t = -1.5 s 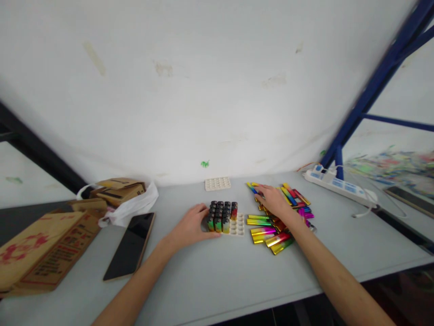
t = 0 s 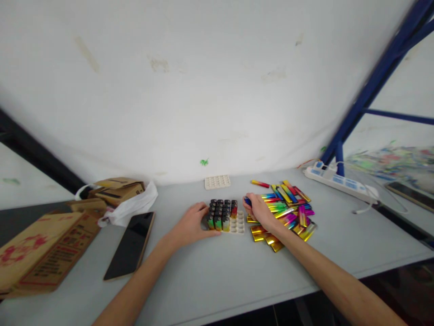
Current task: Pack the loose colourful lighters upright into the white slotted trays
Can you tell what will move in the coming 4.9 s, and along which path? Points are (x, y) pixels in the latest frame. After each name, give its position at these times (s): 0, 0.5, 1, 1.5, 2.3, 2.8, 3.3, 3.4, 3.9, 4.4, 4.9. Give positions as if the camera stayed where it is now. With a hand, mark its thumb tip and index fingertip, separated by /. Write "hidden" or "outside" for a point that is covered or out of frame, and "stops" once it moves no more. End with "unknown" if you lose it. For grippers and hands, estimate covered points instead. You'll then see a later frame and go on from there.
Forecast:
blue and gold lighter: (248, 202) (250, 201) (246, 199) (235, 213) stops
red and gold lighter: (260, 184) (260, 184) (260, 184) (260, 184) (258, 183) (258, 182) (251, 190) (251, 190) (250, 197) stops
right hand: (244, 191)/(251, 208) (246, 190)/(252, 206) (242, 192)/(241, 200) (233, 214)/(240, 213) (257, 186)/(254, 187) (262, 183)/(258, 180) (254, 177)/(252, 184) (252, 178)/(250, 185) (244, 186)/(249, 201) (243, 189)/(249, 203) (244, 184)/(240, 200)

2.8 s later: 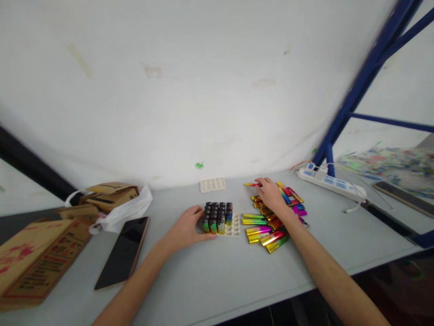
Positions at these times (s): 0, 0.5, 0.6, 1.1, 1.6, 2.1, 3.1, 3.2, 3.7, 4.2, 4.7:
red and gold lighter: (254, 184) (246, 192) (246, 192) (245, 199) (244, 201) (242, 199) (234, 222) (233, 223) (229, 222) stops
red and gold lighter: hidden hidden hidden hidden hidden hidden hidden hidden hidden (275, 187) (273, 178)
right hand: (257, 185)/(254, 182) (249, 179)/(247, 186) (247, 180)/(245, 187) (239, 188)/(245, 203) (238, 191)/(245, 205) (240, 187)/(235, 202) (228, 231)/(235, 222) (228, 231)/(234, 223) (255, 185)/(260, 192) (270, 191)/(266, 187) (268, 180)/(268, 175)

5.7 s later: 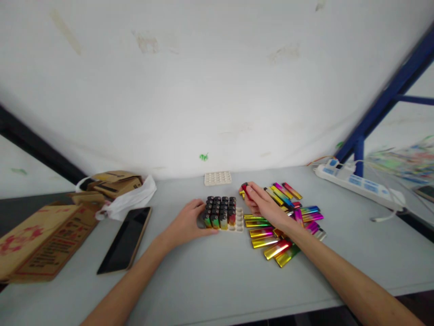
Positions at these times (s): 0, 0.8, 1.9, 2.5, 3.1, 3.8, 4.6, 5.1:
red and gold lighter: (247, 191) (253, 203) (235, 221) (231, 222) stops
gold metallic lighter: hidden hidden (269, 196) (270, 192) (265, 194) (257, 196) (241, 203) (239, 205)
right hand: (245, 187)/(246, 197) (247, 191)/(256, 209) (228, 230)/(233, 220) (266, 190)/(268, 190) unknown

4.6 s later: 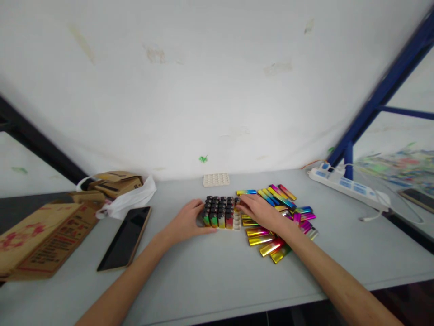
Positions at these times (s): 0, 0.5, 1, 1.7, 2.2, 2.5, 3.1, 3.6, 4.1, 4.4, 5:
red and gold lighter: (249, 196) (250, 196) (254, 198) (259, 186) (257, 190) (257, 194) (253, 193) (240, 207) stops
green and gold lighter: (249, 216) (249, 216) (249, 216) (249, 216) (249, 216) (249, 216) (249, 216) (249, 216) (249, 216) (252, 206) (259, 193)
right hand: (236, 206)/(238, 207) (250, 200)/(247, 198) (254, 198)/(251, 197) (256, 181)/(253, 185) (250, 184)/(253, 195) (246, 188)/(258, 202) (244, 191)/(250, 201) (237, 207)/(246, 214) (247, 214)/(250, 212) (248, 206)/(250, 208) (253, 184)/(252, 194)

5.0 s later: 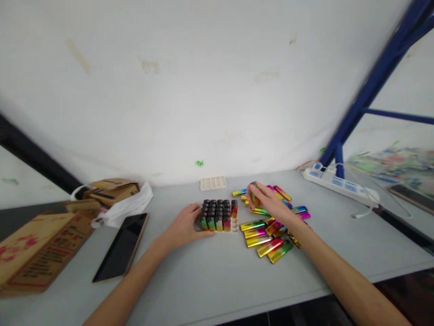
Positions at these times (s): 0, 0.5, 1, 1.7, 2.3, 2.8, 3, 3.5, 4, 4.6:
green and gold lighter: (254, 195) (253, 198) (254, 194) (238, 214) (235, 216) stops
green and gold lighter: (252, 225) (252, 225) (252, 225) (252, 225) (252, 225) (250, 211) (249, 203) (250, 198) (251, 202) (248, 201)
right hand: (249, 186)/(249, 196) (242, 194)/(252, 206) (244, 190)/(251, 201) (234, 215)/(247, 221) (252, 230)/(252, 224) (250, 214)/(250, 215) (248, 206)/(246, 202) (246, 191)/(245, 199) (239, 200)/(252, 210) (238, 199)/(243, 208)

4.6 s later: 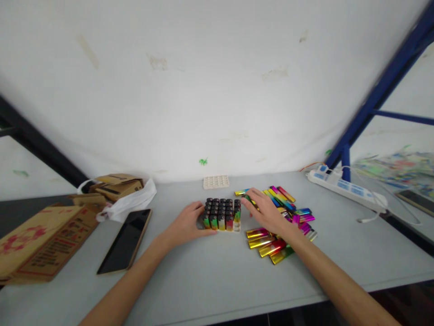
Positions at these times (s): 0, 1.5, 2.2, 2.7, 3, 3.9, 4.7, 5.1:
green and gold lighter: (251, 201) (237, 218) (237, 218) (237, 218) (237, 218) (237, 218) (237, 218) hidden
blue and gold lighter: (243, 192) (243, 192) (251, 189) (255, 193) (255, 196) (249, 203) (240, 223) (236, 223)
right hand: (241, 199)/(246, 207) (251, 193)/(248, 193) (251, 191)/(248, 189) (253, 185)/(250, 191) (250, 185)/(254, 202) (243, 203)/(249, 210) (235, 228)/(242, 223) (234, 225)/(243, 227)

